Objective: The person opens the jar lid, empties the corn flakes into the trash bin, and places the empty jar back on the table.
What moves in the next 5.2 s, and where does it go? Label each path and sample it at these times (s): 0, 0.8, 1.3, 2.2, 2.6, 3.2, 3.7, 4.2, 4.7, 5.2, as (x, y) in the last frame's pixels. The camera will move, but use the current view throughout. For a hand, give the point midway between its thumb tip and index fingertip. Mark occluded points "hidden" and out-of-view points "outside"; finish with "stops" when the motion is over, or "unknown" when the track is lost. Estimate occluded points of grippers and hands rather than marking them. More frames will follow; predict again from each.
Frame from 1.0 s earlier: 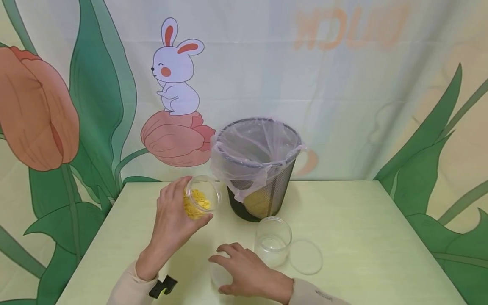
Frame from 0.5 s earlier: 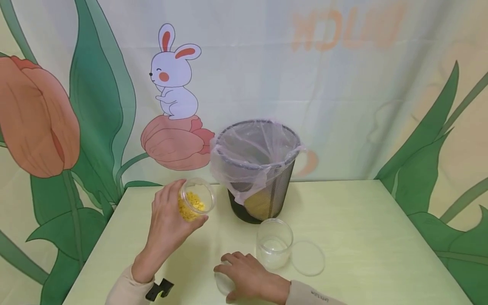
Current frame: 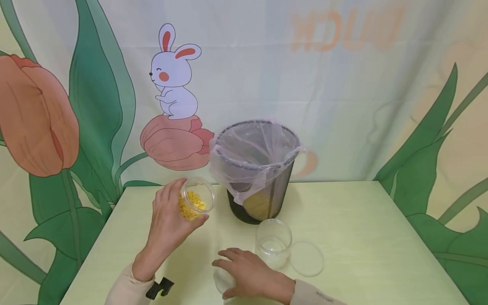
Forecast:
clear plastic jar: (196, 199) (196, 193) (200, 181) (205, 158) (208, 144) (215, 131) (218, 121) (220, 109) (224, 106) (228, 108)
left hand: (198, 194) (197, 189) (201, 178) (205, 157) (209, 145) (215, 133) (217, 126) (218, 114) (223, 111) (228, 113)
right hand: (216, 265) (229, 221) (248, 187) (283, 139) stops

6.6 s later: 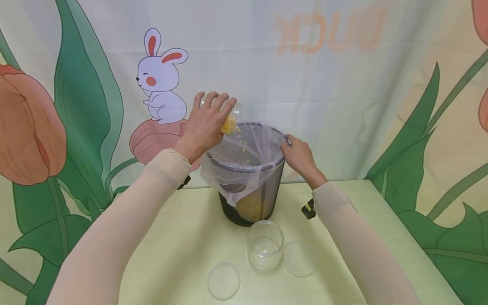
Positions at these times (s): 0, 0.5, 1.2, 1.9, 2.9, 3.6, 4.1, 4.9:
left hand: (223, 118) (223, 118) (224, 118) (226, 118) (226, 118) (228, 119) (232, 123) (231, 124)

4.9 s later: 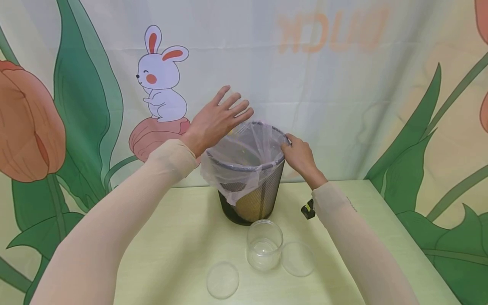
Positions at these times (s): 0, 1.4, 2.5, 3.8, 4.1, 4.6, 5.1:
clear plastic jar: (231, 118) (230, 117) (229, 118) (227, 111) (225, 111) (217, 109) (205, 109)
left hand: (231, 123) (236, 131) (233, 129) (225, 114) (221, 115) (215, 114) (203, 114)

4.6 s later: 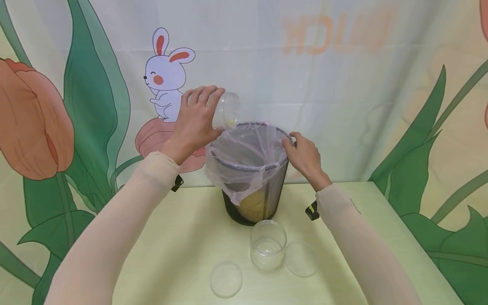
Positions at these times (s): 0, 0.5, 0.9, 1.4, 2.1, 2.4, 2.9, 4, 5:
clear plastic jar: (223, 110) (211, 110) (203, 118) (196, 131) (195, 155) (200, 169) (214, 186) (214, 209) (206, 223)
left hand: (221, 115) (209, 115) (203, 122) (197, 133) (196, 154) (200, 166) (212, 183) (212, 202) (178, 216)
right hand: (277, 137) (276, 138) (277, 137) (273, 135) (252, 144) (238, 158) (219, 184) (208, 202) (205, 212)

